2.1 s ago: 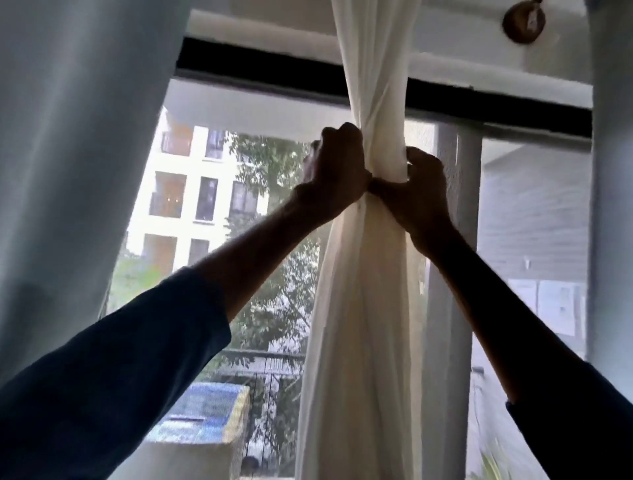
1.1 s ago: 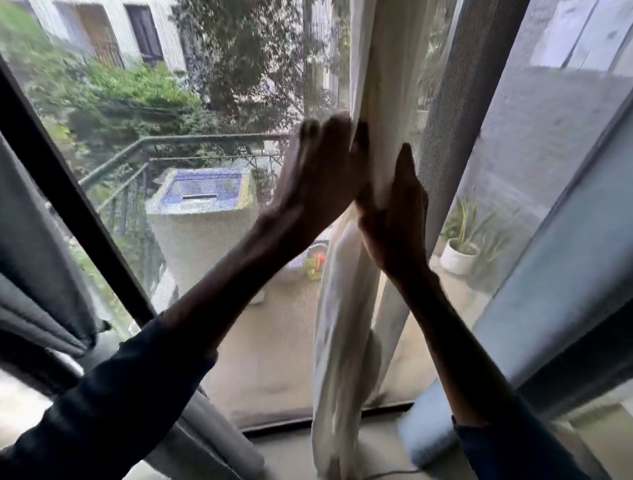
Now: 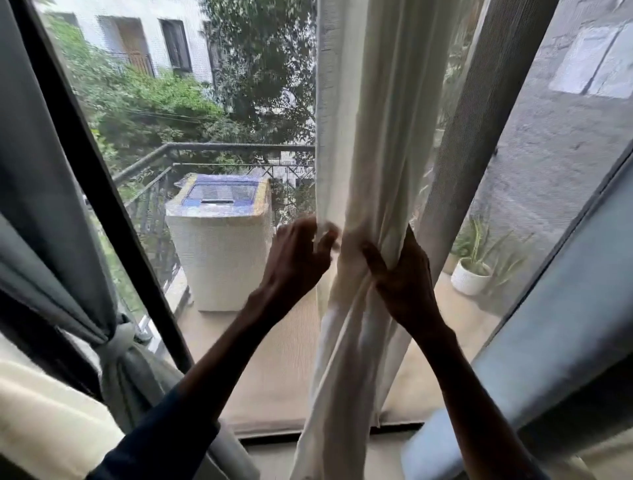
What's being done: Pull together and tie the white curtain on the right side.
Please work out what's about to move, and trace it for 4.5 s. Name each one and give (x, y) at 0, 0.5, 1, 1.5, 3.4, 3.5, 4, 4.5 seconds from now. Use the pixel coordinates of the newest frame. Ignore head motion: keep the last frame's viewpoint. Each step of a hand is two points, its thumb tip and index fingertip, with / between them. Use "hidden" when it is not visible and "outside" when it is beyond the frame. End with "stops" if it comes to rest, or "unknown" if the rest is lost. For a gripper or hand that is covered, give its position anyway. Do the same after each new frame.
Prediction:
white sheer curtain: (364, 223) (371, 237) (369, 240) (362, 241) (352, 244) (354, 243) (355, 237) (346, 242)
left hand: (335, 227)/(331, 241) (351, 305)/(354, 307) (384, 297)/(357, 298) (374, 278)/(362, 286) (365, 321)/(362, 315) (364, 320)/(358, 314) (349, 305)/(343, 307) (340, 307)/(340, 303)
right hand: (364, 241)/(382, 217) (356, 299)/(364, 296) (345, 303)/(362, 279) (382, 338)/(375, 317) (352, 315)/(354, 308) (357, 323)/(355, 315) (333, 357)/(336, 349) (333, 354)/(343, 371)

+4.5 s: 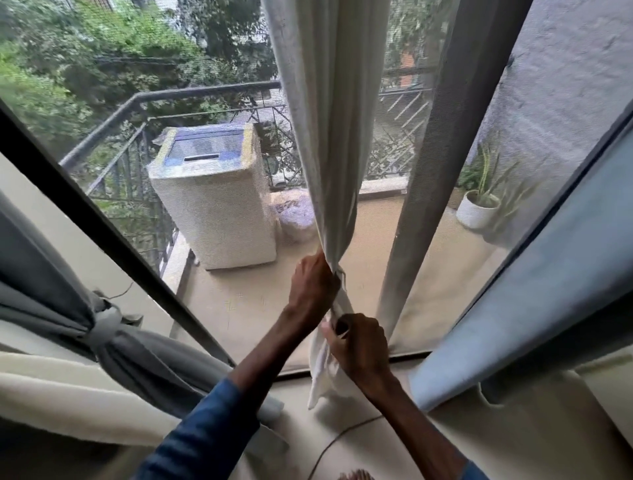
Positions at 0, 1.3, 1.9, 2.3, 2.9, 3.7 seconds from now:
white sheer curtain: (331, 198) (312, 192) (326, 205) (326, 207) (328, 210) (339, 203)
left hand: (329, 270)/(329, 265) (342, 267)/(350, 271) (364, 302)/(361, 301) (364, 311)/(359, 302) (360, 306)/(358, 306) (359, 313)/(350, 291)
right hand: (325, 318)/(337, 332) (398, 277)/(387, 291) (388, 288)/(378, 279) (397, 292)/(385, 278) (378, 306)/(375, 307) (364, 322)/(349, 311)

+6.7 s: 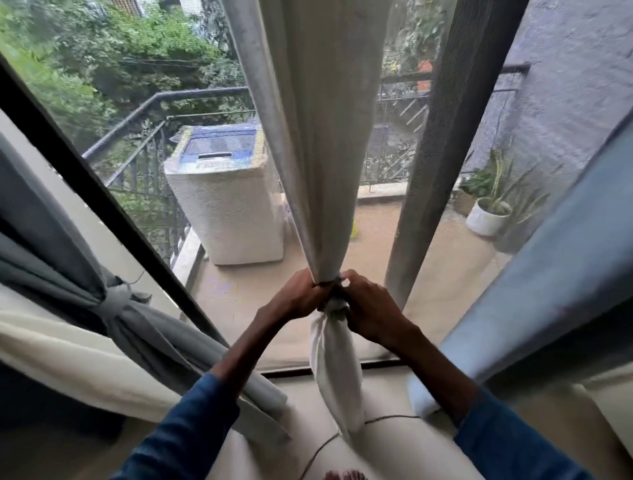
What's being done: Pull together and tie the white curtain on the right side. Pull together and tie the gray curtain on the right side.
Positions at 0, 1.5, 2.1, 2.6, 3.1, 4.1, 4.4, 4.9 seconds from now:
gray eyelet curtain: (564, 272) (564, 272) (564, 272) hidden hidden outside outside outside
left hand: (333, 284)/(331, 292) outside unknown
right hand: (344, 309)/(331, 286) outside unknown

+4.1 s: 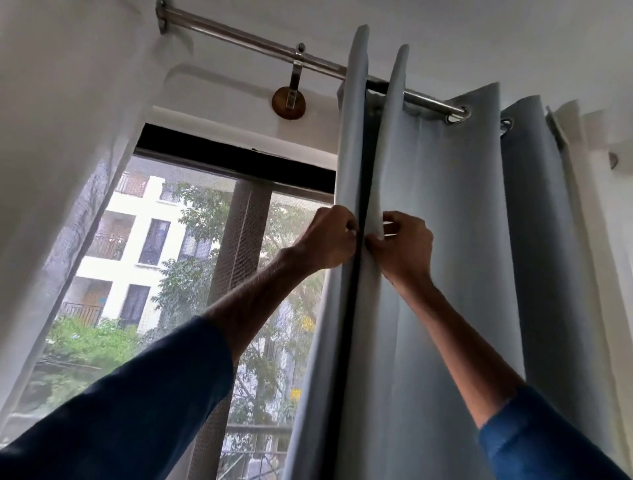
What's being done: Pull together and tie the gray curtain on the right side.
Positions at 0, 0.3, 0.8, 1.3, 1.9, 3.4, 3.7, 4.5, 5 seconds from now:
gray eyelet curtain: (415, 297) (423, 312) (419, 316) (432, 298) (428, 301) (455, 332) (449, 326) (448, 322) (427, 320)
left hand: (351, 234)/(352, 235) (368, 219)/(359, 262) (360, 248)/(349, 254) (362, 249)/(354, 267) (345, 264)/(340, 271) (395, 295)/(372, 244) (384, 292)/(373, 283) (394, 291)/(380, 311) (389, 290)/(379, 308)
right hand: (368, 230)/(373, 222) (364, 251)/(360, 256) (425, 264)/(424, 255) (467, 256)/(468, 267) (369, 238)/(378, 249) (401, 315)/(401, 305) (398, 319)/(399, 309) (489, 295)/(552, 284) (479, 295)/(472, 303)

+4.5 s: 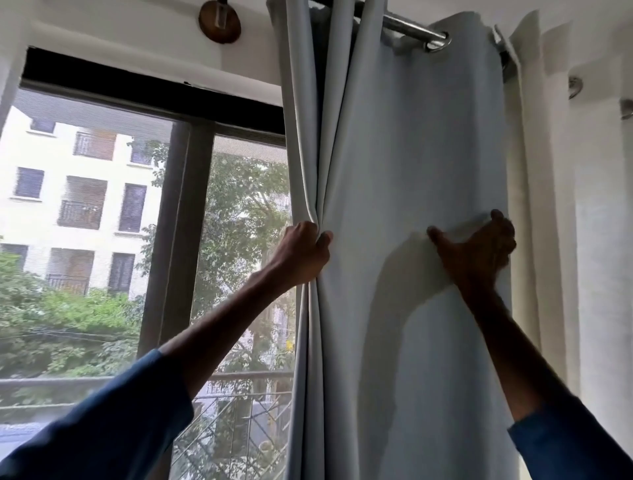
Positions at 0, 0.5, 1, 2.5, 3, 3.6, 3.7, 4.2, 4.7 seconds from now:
gray eyelet curtain: (386, 257) (367, 257) (320, 278) (346, 269) (348, 273) (332, 245) (334, 246) (340, 280) (336, 327)
left hand: (329, 229)/(310, 248) (325, 228)/(314, 246) (297, 254)/(297, 258) (333, 239)/(317, 254) (332, 248)/(318, 259) (352, 235)/(331, 265) (357, 241)/(330, 263) (351, 258)/(321, 251) (342, 265)/(312, 256)
right hand: (429, 229)/(492, 215) (418, 229)/(412, 238) (307, 213)/(304, 200) (380, 248)/(418, 238) (382, 272)/(390, 248) (333, 317)/(325, 304) (329, 316)/(320, 305) (360, 281)/(354, 276) (350, 307)/(342, 314)

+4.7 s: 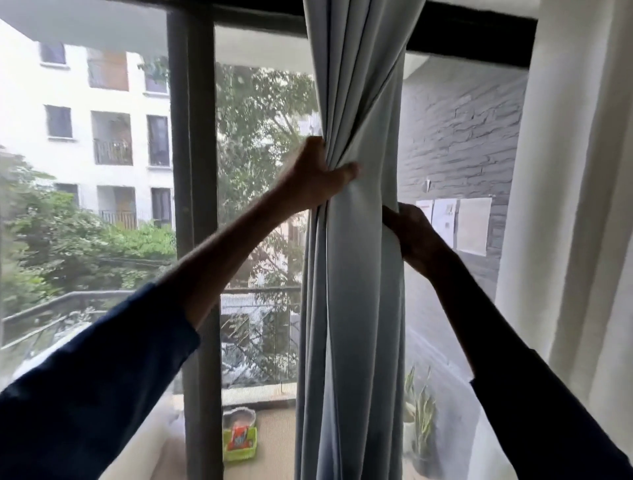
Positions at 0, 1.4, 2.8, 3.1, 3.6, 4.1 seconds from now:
gray eyelet curtain: (356, 228) (346, 389) (329, 408) (329, 405) (335, 388) (333, 394)
left hand: (361, 161)/(329, 153) (348, 333)/(331, 338) (334, 322)/(329, 326) (335, 344)/(324, 346) (340, 402)/(326, 406) (335, 424)/(322, 441)
right hand: (370, 206)/(363, 217) (362, 361)/(367, 381) outside outside outside outside

